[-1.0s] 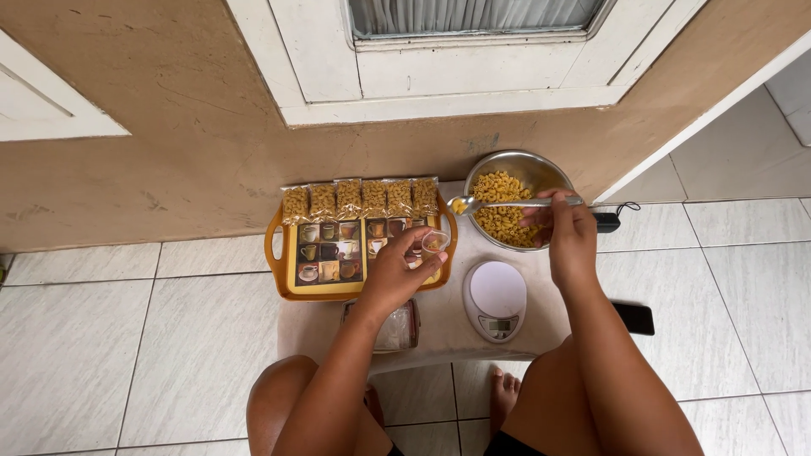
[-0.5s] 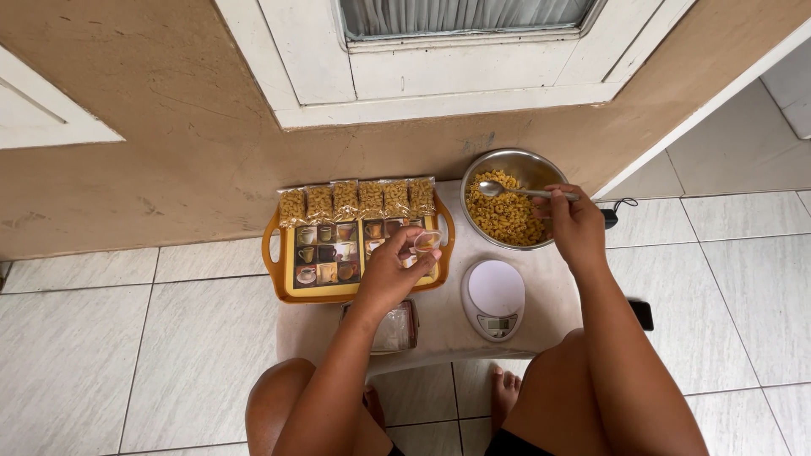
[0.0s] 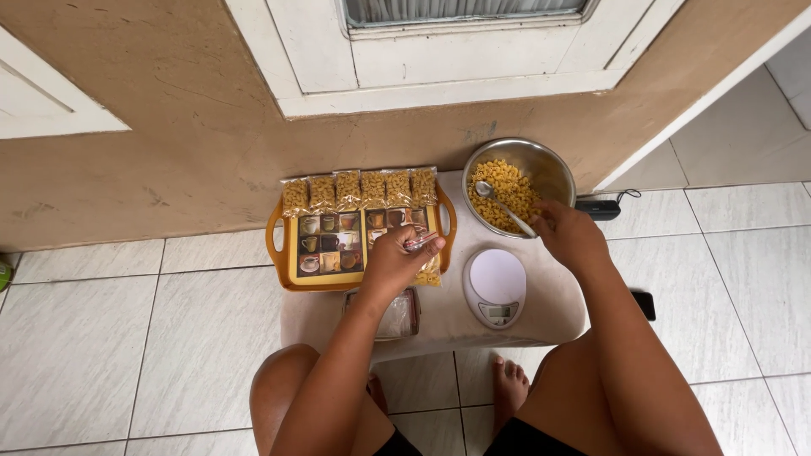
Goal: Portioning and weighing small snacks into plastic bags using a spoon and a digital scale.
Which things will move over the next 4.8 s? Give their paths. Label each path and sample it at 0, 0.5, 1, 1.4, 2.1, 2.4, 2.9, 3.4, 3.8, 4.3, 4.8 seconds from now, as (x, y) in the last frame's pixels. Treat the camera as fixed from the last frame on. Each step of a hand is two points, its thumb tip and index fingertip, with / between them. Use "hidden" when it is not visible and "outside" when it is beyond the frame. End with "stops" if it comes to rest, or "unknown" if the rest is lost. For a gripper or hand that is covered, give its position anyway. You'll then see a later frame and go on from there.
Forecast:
small clear zip bag of yellow snacks: (427, 262) (474, 262) (490, 271) (486, 272) (497, 279) (497, 280) (497, 276) (497, 276) (497, 276) (495, 281) (462, 263)
left hand: (440, 239)/(414, 258) (487, 274)/(467, 256) (493, 280)/(483, 275) (489, 288)/(488, 269) (478, 271)/(476, 260) (470, 272)/(471, 257) (457, 265)/(457, 248) (436, 282)/(430, 255) (438, 285)/(433, 258) (446, 290)/(442, 262) (472, 287)/(457, 241)
right hand: (539, 221)/(538, 209) (477, 280)/(477, 268) (493, 273)/(494, 245) (493, 275)/(491, 248) (504, 262)/(499, 259) (506, 264)/(499, 260) (513, 264)/(506, 244) (514, 262)/(506, 240) (511, 264)/(503, 248) (509, 269)/(507, 264) (472, 267)/(476, 268)

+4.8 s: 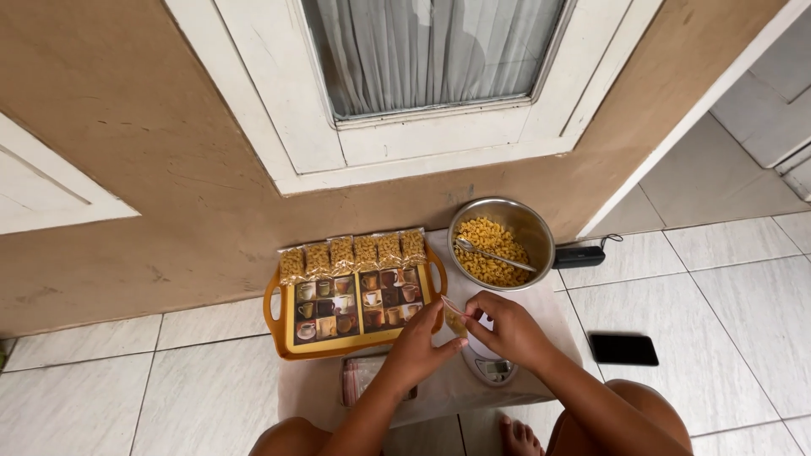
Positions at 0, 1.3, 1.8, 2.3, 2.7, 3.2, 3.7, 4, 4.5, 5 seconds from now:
long metal spoon: (494, 257) (494, 257) (494, 257) (493, 256) (499, 244) (509, 239) (509, 239) (509, 237) (504, 233) (489, 252)
small clear zip bag of yellow snacks: (454, 318) (439, 306) (434, 299) (419, 297) (413, 299) (413, 297) (414, 296) (415, 298) (419, 295) (420, 294)
left hand: (465, 341)/(448, 296) (453, 323)/(444, 287) (449, 312)/(437, 286) (435, 306)/(418, 277) (429, 307)/(415, 282) (428, 306)/(414, 279) (427, 305)/(414, 276) (430, 307)/(415, 278) (436, 301)/(420, 277) (434, 299)/(425, 278)
right hand: (464, 321)/(467, 322) (446, 324)/(450, 313) (474, 283)/(470, 252) (517, 266)/(525, 261) (522, 253)/(522, 253) (517, 231)/(517, 244) (527, 231)/(517, 235) (533, 230)/(522, 235) (536, 224)/(522, 226) (525, 250)/(516, 250)

